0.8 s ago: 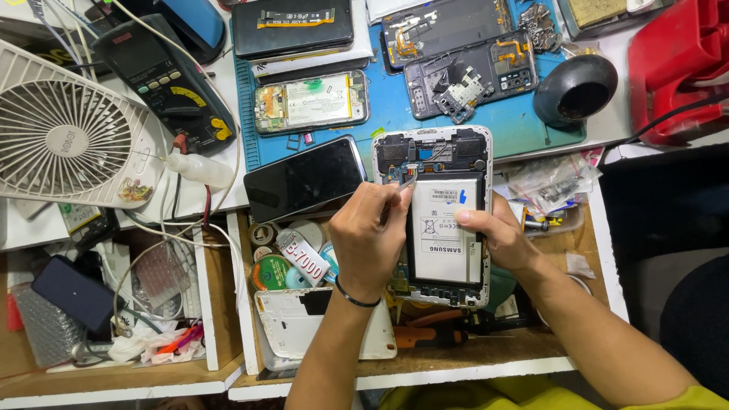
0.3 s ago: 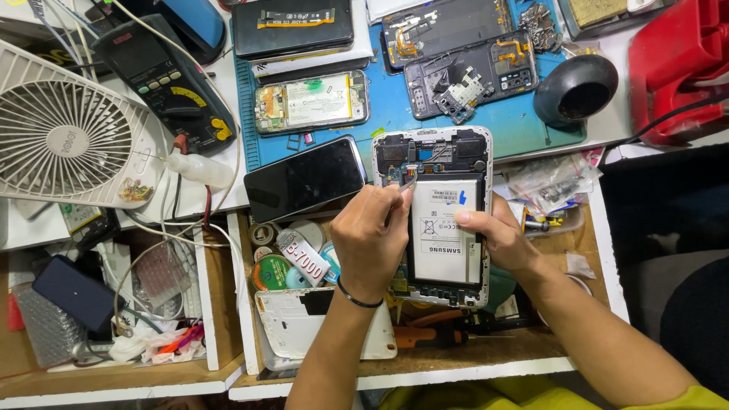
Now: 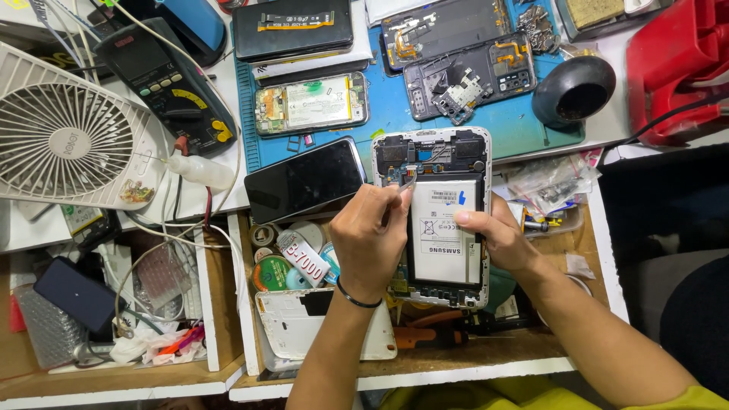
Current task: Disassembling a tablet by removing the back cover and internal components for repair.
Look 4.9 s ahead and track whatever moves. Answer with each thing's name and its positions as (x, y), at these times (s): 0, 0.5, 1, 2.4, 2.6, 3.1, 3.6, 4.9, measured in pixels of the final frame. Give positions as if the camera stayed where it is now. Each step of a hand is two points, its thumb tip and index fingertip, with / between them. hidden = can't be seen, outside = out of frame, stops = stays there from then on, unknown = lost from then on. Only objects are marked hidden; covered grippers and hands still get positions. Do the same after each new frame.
left hand: (407, 188)/(402, 211) (407, 189)/(406, 211) (404, 190)/(398, 210) (400, 195)/(392, 214) (402, 193)/(396, 214) (403, 192)/(398, 214) (400, 195)/(392, 215) (405, 189)/(390, 191)
right hand: (455, 212)/(436, 192) (453, 213)/(433, 191) (451, 211)/(430, 197) (448, 211)/(431, 201) (449, 211)/(433, 201) (449, 211)/(433, 201) (446, 212)/(431, 203) (438, 237)/(434, 237)

